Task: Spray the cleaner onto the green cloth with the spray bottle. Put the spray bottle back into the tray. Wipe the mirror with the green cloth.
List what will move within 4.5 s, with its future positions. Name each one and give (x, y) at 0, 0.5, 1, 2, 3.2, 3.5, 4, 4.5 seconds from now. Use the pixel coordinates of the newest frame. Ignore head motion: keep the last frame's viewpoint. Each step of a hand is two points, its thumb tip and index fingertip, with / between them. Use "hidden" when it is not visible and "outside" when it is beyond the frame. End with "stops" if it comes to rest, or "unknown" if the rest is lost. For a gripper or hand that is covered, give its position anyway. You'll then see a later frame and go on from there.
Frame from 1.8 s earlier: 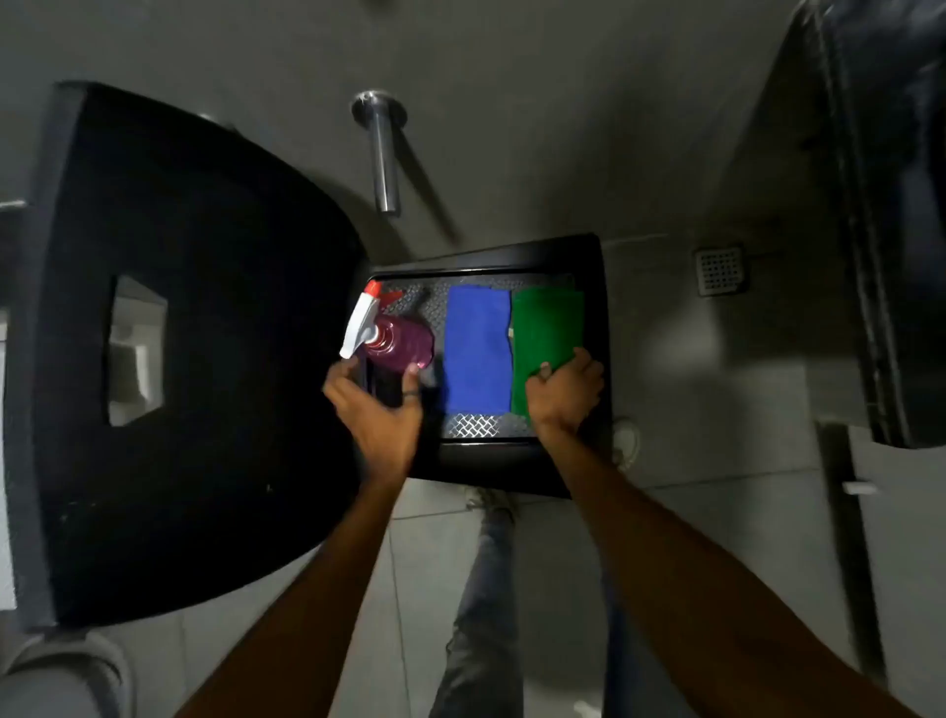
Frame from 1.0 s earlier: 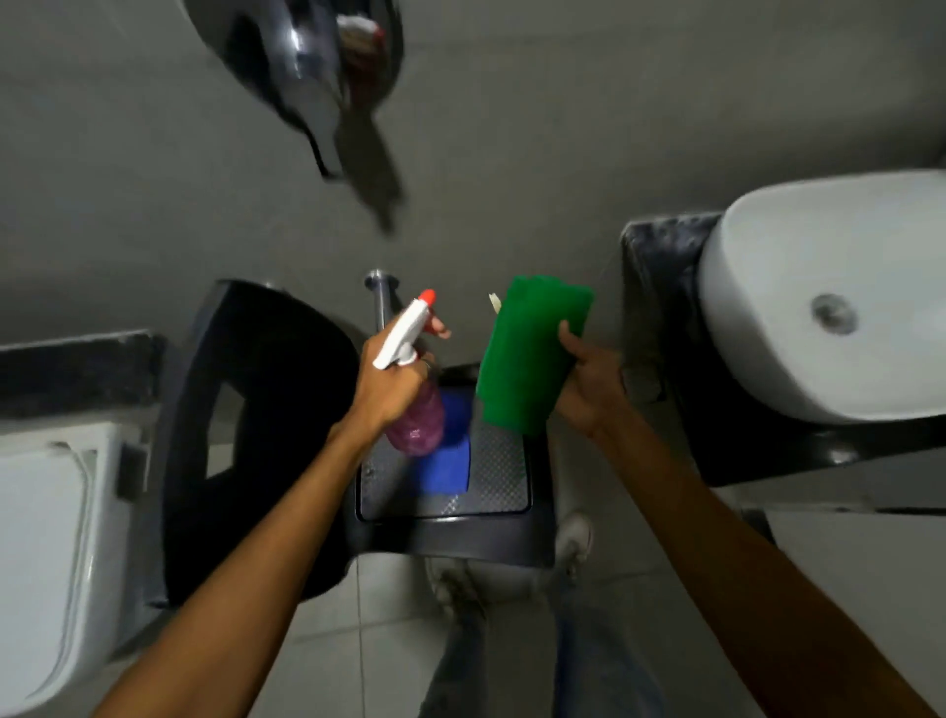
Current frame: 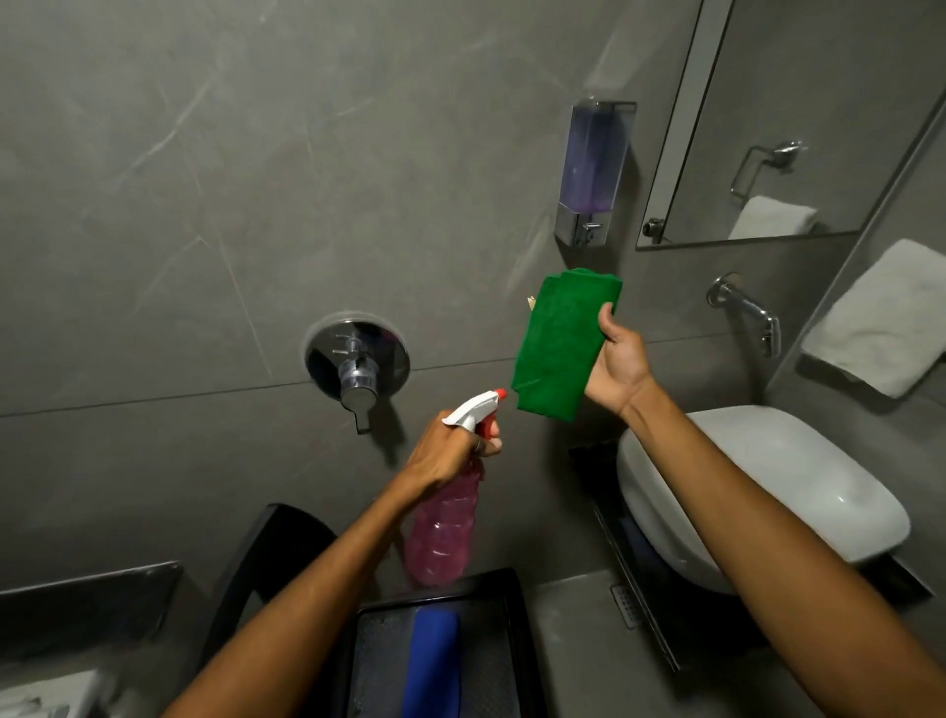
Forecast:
pink spray bottle: (449, 503) (446, 496) (371, 623) (379, 656) stops
green cloth: (565, 345) (552, 364) (493, 518) (562, 463) (712, 167) (837, 160) (790, 132) outside
left hand: (481, 447)/(503, 420) (474, 452)/(492, 422) (388, 610)/(379, 599) (548, 464)/(554, 470) outside outside outside outside
right hand: (602, 306)/(558, 310) (582, 326)/(543, 334) (515, 486)/(480, 493) (615, 425)/(573, 428) (713, 175)/(728, 137) (844, 161)/(870, 132) (779, 130)/(814, 93) outside

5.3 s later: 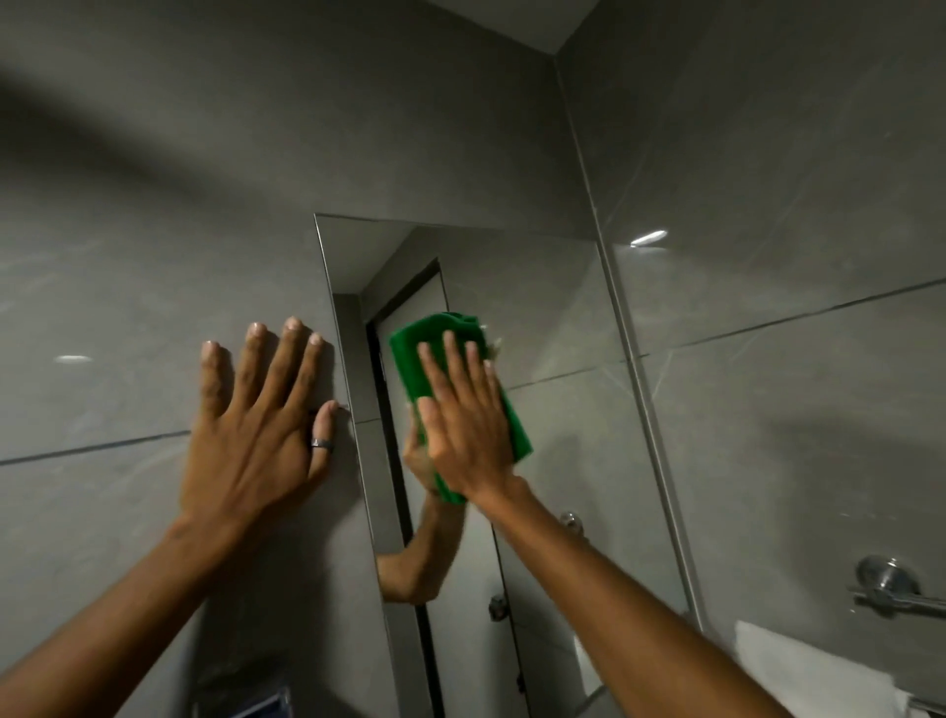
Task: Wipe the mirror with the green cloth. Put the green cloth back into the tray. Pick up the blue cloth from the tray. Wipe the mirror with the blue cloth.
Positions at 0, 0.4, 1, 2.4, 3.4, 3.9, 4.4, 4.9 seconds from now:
green cloth: (455, 392) (415, 280) (611, 365) hidden hidden hidden hidden hidden
right hand: (424, 396)/(431, 344) (396, 279)/(391, 233) (603, 354)/(614, 327) unknown

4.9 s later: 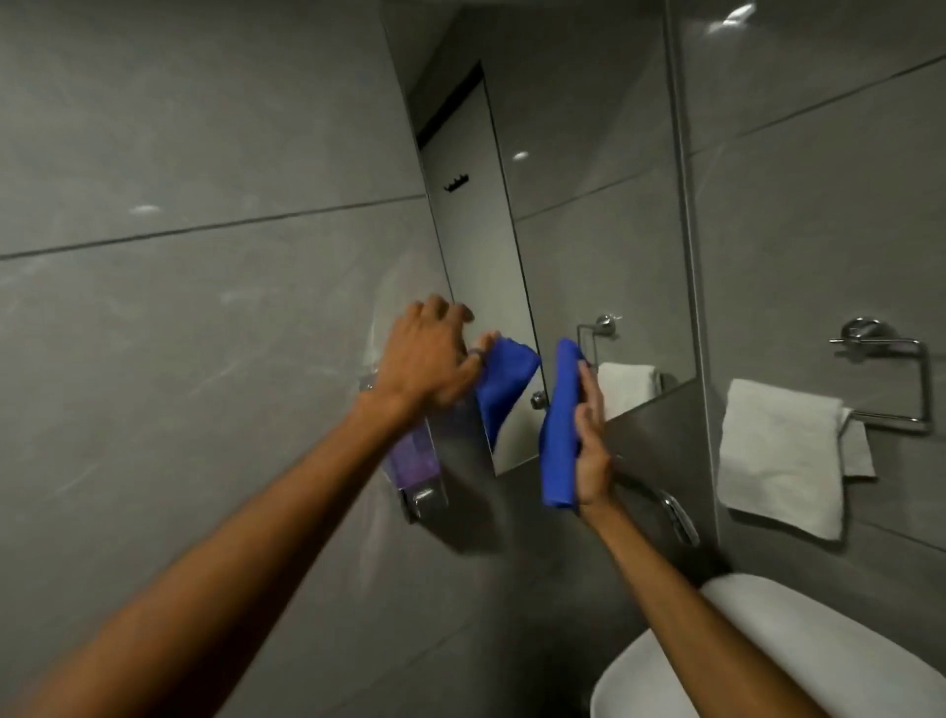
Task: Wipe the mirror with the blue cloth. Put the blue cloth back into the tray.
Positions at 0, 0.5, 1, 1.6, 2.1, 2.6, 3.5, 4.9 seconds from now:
blue cloth: (562, 423) (585, 377) (668, 333) (491, 286) (651, 231) (494, 234) (637, 103) outside
left hand: (493, 331)/(465, 319) (448, 292)/(430, 231) (445, 293)/(426, 227) (417, 241)/(402, 179) (412, 219)/(399, 154) (412, 213)/(369, 144) (404, 216)/(360, 147) outside
right hand: (578, 403)/(573, 373) (567, 371)/(588, 336) (668, 318)/(685, 302) (464, 287)/(472, 237) (645, 212)/(663, 184) (464, 231)/(472, 179) (632, 74)/(654, 42) outside/(446, 711)

